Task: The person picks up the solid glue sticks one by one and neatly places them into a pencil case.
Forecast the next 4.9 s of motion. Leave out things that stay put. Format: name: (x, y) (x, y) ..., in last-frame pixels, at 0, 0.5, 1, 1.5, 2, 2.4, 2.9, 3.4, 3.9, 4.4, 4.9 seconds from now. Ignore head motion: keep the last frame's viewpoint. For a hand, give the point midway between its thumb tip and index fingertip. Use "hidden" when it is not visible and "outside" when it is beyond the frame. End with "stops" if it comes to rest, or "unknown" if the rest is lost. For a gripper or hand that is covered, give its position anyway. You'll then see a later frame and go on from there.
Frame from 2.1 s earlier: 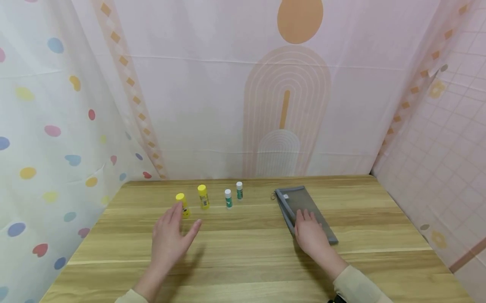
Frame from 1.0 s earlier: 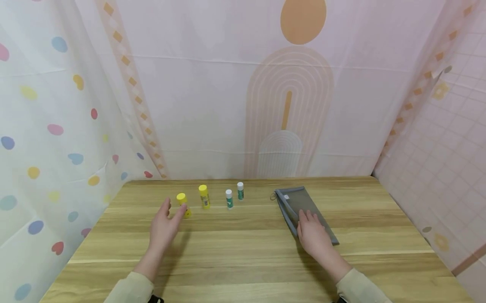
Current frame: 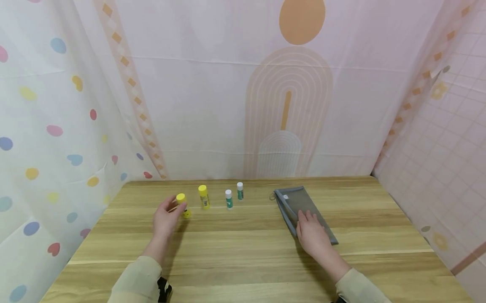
yellow glue stick: (184, 205) (184, 205) (185, 207) (187, 210) (199, 214) (209, 218) (220, 221) (236, 222) (254, 217) (266, 217) (279, 217)
left hand: (170, 199) (172, 199) (171, 199) (173, 200) (185, 204) (196, 208) (207, 211) (223, 211) (239, 206) (252, 206) (263, 207)

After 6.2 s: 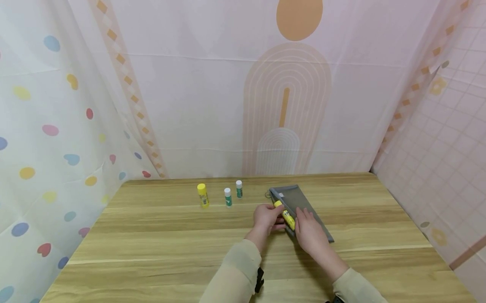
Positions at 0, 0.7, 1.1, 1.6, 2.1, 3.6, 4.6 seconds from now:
yellow glue stick: (286, 215) (293, 207) stops
left hand: (270, 206) (268, 205) (269, 204) (268, 204) (267, 203) (256, 196) (226, 185)

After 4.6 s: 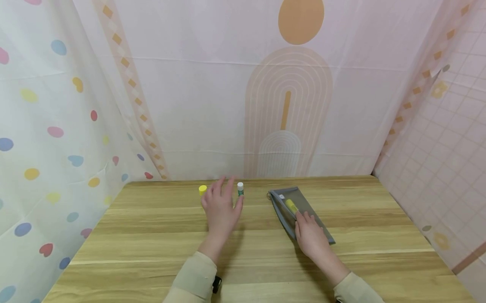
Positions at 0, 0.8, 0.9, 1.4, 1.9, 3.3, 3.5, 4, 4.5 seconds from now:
left hand: (227, 186) (201, 184) (200, 184) (193, 186) (187, 187) (194, 192) stops

